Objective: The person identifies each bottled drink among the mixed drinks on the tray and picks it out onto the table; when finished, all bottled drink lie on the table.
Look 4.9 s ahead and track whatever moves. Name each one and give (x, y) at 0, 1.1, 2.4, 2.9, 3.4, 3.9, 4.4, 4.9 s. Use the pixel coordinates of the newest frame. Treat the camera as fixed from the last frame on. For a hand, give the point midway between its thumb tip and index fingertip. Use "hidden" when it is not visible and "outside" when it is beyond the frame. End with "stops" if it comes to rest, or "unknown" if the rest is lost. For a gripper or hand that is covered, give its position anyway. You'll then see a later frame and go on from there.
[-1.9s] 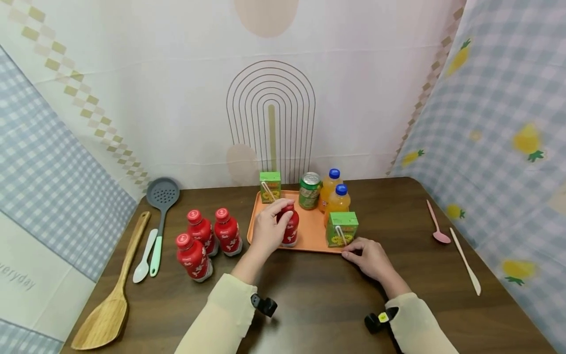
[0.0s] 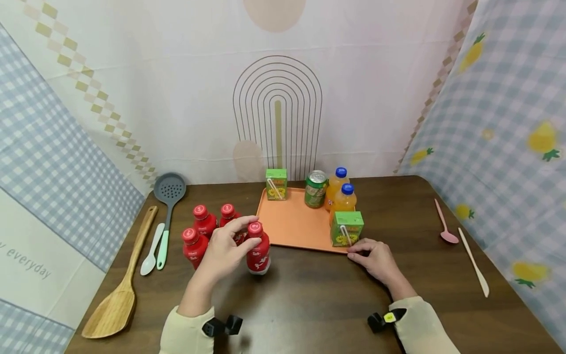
red drink bottle: (257, 251) (228, 254) (221, 254) (221, 253) stops
left hand: (262, 229) (234, 235) (225, 234) (225, 234) (224, 230) (247, 233) (277, 227) (317, 213)

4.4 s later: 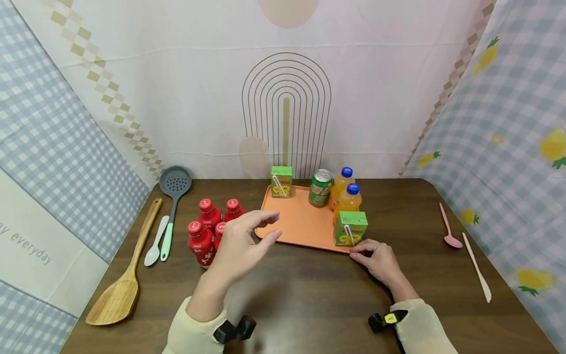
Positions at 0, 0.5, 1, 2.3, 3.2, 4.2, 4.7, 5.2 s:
orange soda bottle with blue cap: (348, 203) (348, 203) (348, 203) (351, 204) (338, 209) (310, 223) stops
left hand: (283, 224) (322, 212) (350, 192) (361, 189) (349, 190) (321, 199) stops

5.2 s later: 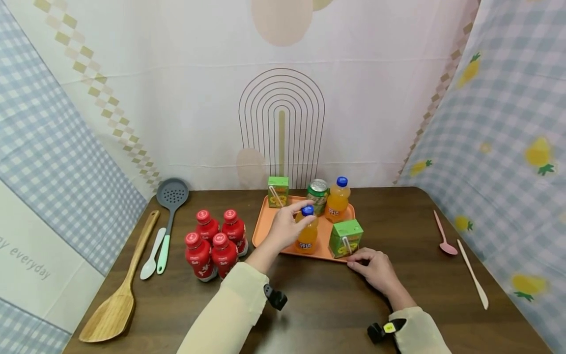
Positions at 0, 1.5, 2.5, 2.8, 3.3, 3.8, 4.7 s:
orange soda bottle with blue cap: (306, 230) (292, 245) (242, 288) (220, 290) (210, 281) (204, 282) (202, 281)
left hand: (317, 209) (297, 224) (234, 269) (209, 270) (199, 262) (192, 263) (190, 263)

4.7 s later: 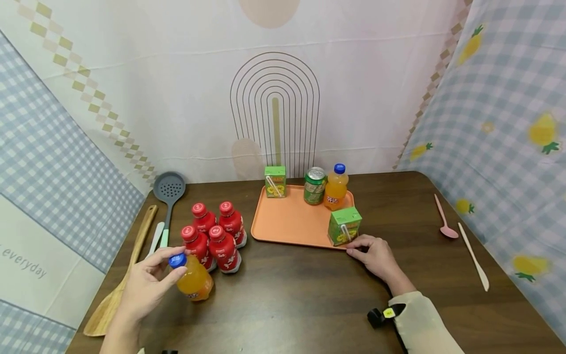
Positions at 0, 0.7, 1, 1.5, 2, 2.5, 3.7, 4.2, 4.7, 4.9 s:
orange soda bottle with blue cap: (336, 188) (336, 188) (336, 188) (336, 188) (336, 188) (336, 188) (336, 189) (336, 190) (332, 194) (329, 198)
left hand: (187, 258) (188, 258) (188, 257) (190, 251) (245, 251) (300, 223) (348, 169) (347, 169) (343, 174) (341, 177)

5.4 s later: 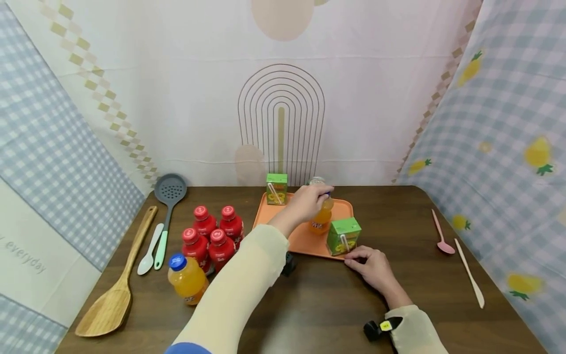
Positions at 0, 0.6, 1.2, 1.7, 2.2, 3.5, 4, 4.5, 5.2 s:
orange soda bottle with blue cap: (321, 214) (313, 219) (306, 225) (302, 228) (302, 228) (292, 245) (271, 265) (259, 275) (242, 284)
left hand: (334, 192) (325, 197) (317, 202) (313, 205) (311, 204) (298, 222) (277, 242) (264, 253) (247, 267)

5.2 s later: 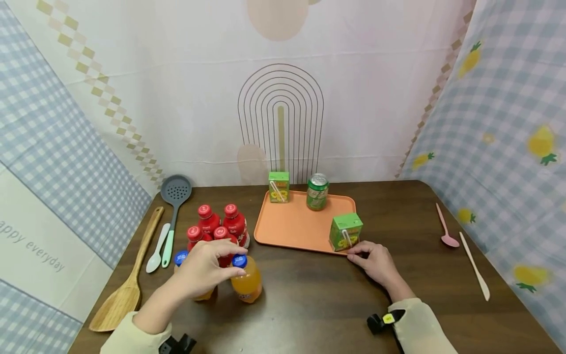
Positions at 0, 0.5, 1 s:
orange soda bottle with blue cap: (246, 279) (232, 278) hidden
left hand: (249, 263) (234, 263) unknown

